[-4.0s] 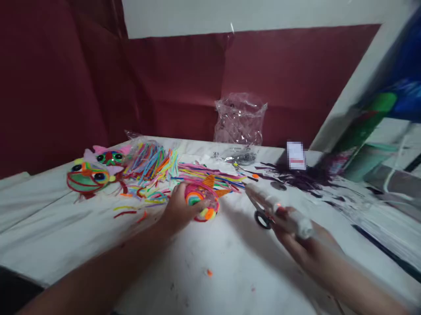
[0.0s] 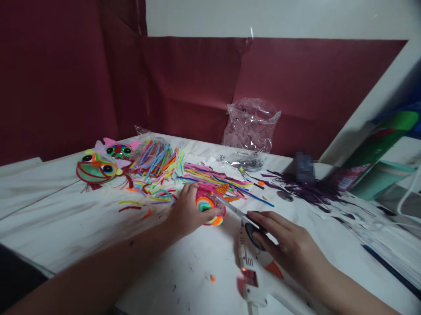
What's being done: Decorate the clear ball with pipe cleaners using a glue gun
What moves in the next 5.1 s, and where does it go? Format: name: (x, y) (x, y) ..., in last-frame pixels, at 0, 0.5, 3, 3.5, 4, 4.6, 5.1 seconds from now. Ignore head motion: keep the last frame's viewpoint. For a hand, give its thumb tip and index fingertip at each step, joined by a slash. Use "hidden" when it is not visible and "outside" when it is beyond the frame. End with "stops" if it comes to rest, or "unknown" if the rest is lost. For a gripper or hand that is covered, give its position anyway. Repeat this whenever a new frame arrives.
white hot glue gun: (252, 276) (252, 276) hidden (260, 247) (258, 249) (261, 249) (259, 246)
black-handled scissors: (246, 220) (300, 238) (308, 243) stops
right hand: (260, 229)/(247, 218) (313, 242)/(303, 244) unknown

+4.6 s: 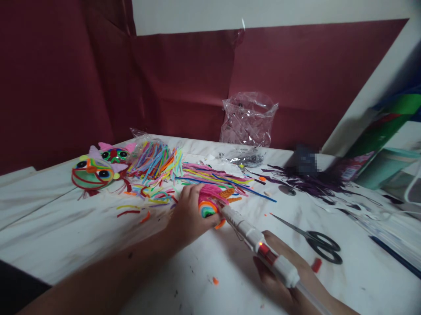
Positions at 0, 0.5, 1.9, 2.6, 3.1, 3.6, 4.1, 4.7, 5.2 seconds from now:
white hot glue gun: (263, 249) (260, 245) (280, 268) (260, 278) stops
left hand: (217, 212)/(206, 186) (218, 214)/(209, 187) (213, 204)/(200, 188) (214, 204)/(203, 189) (214, 209)/(203, 188) (207, 193)/(202, 187) (204, 192)/(197, 196) (204, 191)/(199, 199) (207, 193)/(198, 201)
right hand: (256, 248)/(252, 255) (257, 253)/(251, 255) (273, 267)/(255, 258) (267, 235)/(248, 225) (234, 215)/(220, 200) (230, 217)/(218, 204) (232, 217)/(221, 203) (232, 218)/(220, 202) (228, 221)/(213, 205)

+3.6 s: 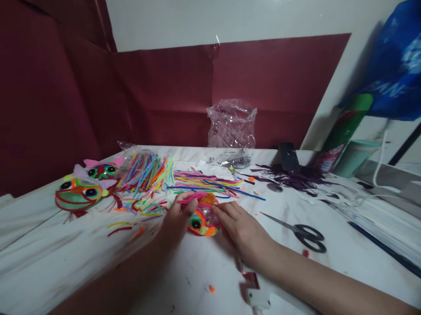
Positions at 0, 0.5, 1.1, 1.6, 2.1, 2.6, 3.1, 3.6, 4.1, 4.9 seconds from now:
clear ball decorated with pink and orange pipe cleaners: (203, 217) (204, 217) (205, 217) (205, 218) (203, 217) (207, 212) (211, 214) (215, 218) stops
left hand: (197, 201)/(193, 196) (195, 201)/(188, 205) (195, 199)/(190, 208) (197, 201)/(190, 211) (194, 199)/(189, 209) (195, 199)/(191, 205) (198, 201)/(195, 207) (202, 209)/(198, 214) (202, 213)/(198, 217) (200, 210)/(195, 218)
right hand: (222, 223)/(209, 211) (223, 223)/(212, 209) (223, 224)/(211, 209) (220, 227)/(205, 212) (227, 211)/(222, 211) (242, 201)/(246, 214) (226, 220)/(228, 214) (228, 215)/(233, 217) (227, 215)/(232, 217) (225, 219)/(231, 217)

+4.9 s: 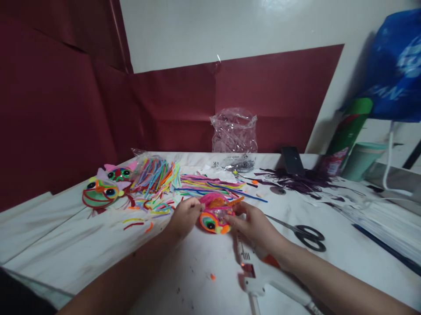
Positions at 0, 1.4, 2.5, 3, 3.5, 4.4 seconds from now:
clear ball decorated with pink and orange pipe cleaners: (215, 215) (194, 195) (196, 203) (197, 224) (194, 225) (195, 228)
black-handled scissors: (299, 232) (299, 232) (296, 220) (273, 204) (226, 209) (218, 214)
left hand: (203, 206)/(198, 213) (198, 196)/(188, 184) (201, 215)/(192, 189) (186, 243)/(199, 200) (181, 248)/(200, 204) (184, 248)/(202, 207)
right hand: (225, 215)/(232, 215) (286, 186)/(288, 191) (305, 226)/(297, 222) (268, 211)/(259, 197) (231, 215)/(216, 205) (227, 214)/(219, 214)

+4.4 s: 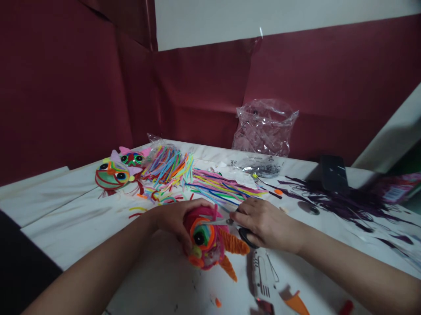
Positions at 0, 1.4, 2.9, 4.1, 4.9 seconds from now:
clear ball decorated with pink and orange pipe cleaners: (205, 237) (205, 237) (200, 197) (227, 219) (229, 230)
black-handled scissors: (233, 225) (232, 222) (278, 218) stops
left hand: (188, 262)/(214, 213) (189, 262)/(216, 212) (210, 215)/(198, 186) (229, 236)/(207, 187) (211, 217)/(207, 203)
right hand: (244, 227)/(233, 224) (244, 226)/(232, 224) (207, 197)/(211, 185) (251, 252)/(234, 210) (243, 267)/(233, 216)

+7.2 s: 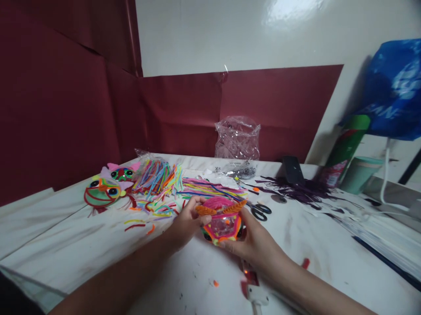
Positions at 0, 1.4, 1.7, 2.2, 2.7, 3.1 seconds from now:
left hand: (213, 217)/(208, 206) (211, 221)/(208, 194) (210, 219)/(208, 195) (213, 217)/(208, 197) (208, 212)/(211, 196) (209, 216)/(211, 197)

